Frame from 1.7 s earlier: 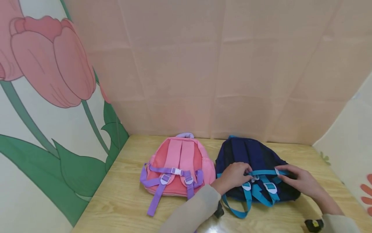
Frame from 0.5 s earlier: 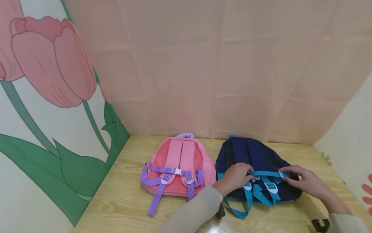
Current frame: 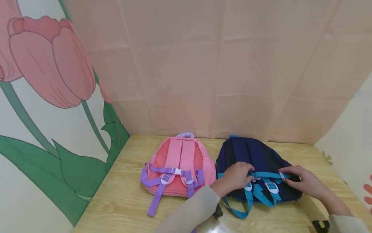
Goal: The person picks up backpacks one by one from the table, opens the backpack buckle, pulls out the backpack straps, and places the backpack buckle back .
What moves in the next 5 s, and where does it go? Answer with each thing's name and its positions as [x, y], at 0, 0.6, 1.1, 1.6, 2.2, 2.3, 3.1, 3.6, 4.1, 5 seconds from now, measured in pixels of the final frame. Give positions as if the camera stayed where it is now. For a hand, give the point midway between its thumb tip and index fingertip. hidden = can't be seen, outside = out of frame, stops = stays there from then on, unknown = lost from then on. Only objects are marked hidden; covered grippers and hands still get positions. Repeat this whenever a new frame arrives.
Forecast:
left hand: [261, 175] [224, 168] [192, 168] [182, 170] [183, 172] [183, 172] [182, 173] [182, 172] [181, 171] [181, 167]
right hand: [289, 176] [264, 165] [229, 160] [209, 163] [191, 167] [189, 168] [186, 175] [187, 175] [188, 175] [185, 171]

